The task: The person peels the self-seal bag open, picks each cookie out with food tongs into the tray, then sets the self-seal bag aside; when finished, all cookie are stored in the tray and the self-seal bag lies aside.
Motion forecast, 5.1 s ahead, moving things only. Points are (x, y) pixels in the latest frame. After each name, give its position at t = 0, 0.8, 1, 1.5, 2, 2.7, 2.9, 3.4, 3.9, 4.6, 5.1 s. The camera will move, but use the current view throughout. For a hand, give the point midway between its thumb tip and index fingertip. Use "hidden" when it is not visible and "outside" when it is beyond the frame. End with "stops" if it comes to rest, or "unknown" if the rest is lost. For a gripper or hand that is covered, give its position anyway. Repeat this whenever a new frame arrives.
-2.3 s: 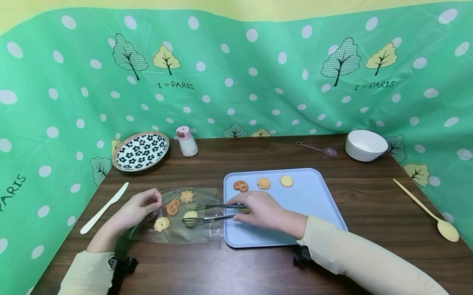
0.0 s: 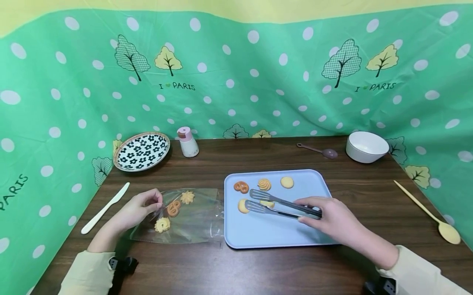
metal food tongs: (285, 207) (240, 220) (231, 220) (214, 215) (207, 211) (203, 208) (206, 208) (213, 211) (219, 209) (264, 205) (306, 206)
brown pretzel-shaped cookie: (174, 208) (174, 208) (174, 208) (174, 208) (174, 208) (172, 205) (175, 207) (183, 212) (188, 210) (231, 200) (272, 196)
right hand: (304, 213) (258, 222) (249, 221) (228, 216) (220, 212) (215, 210) (219, 211) (226, 214) (231, 212) (282, 211) (326, 213)

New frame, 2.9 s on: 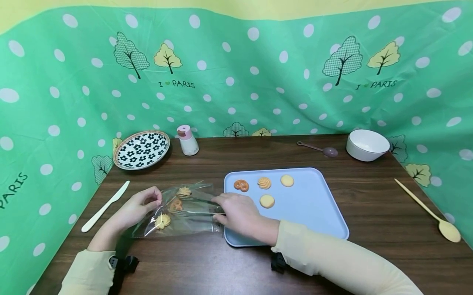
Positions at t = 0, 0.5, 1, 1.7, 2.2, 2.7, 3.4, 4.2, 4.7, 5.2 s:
metal food tongs: (205, 206) (212, 210) (218, 208) (264, 204) (306, 204) (322, 208) (272, 210) (213, 214) (198, 212) (200, 213)
brown pretzel-shaped cookie: (175, 206) (183, 210) (188, 209) (231, 199) (272, 194) (289, 197) stops
right hand: (219, 209) (225, 212) (231, 210) (282, 210) (326, 212) (342, 216) (290, 215) (229, 215) (212, 211) (216, 210)

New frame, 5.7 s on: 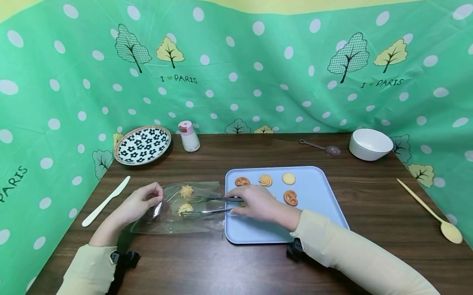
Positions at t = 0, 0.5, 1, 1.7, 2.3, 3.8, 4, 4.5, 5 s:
metal food tongs: (217, 205) (215, 205) (238, 203) (282, 221) (264, 211) (208, 197) stops
scalloped yellow cookie: (186, 210) (186, 209) (209, 206) (248, 220) stops
right hand: (233, 206) (230, 205) (257, 206) (301, 224) (283, 215) (225, 202) stops

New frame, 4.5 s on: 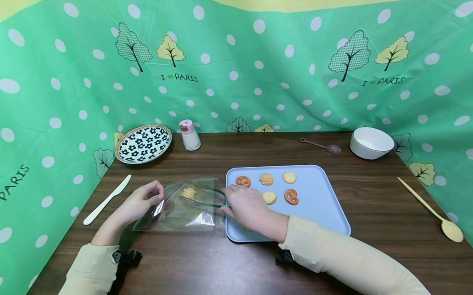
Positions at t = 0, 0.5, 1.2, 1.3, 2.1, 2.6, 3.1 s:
metal food tongs: (212, 197) (210, 196) (233, 201) (241, 201) (302, 220) (308, 225) (370, 181)
star-shaped golden cookie: (189, 193) (189, 192) (207, 197) (213, 197) (266, 209) (272, 220) (272, 220)
right hand: (228, 201) (224, 200) (250, 206) (258, 206) (324, 226) (329, 231) (388, 194)

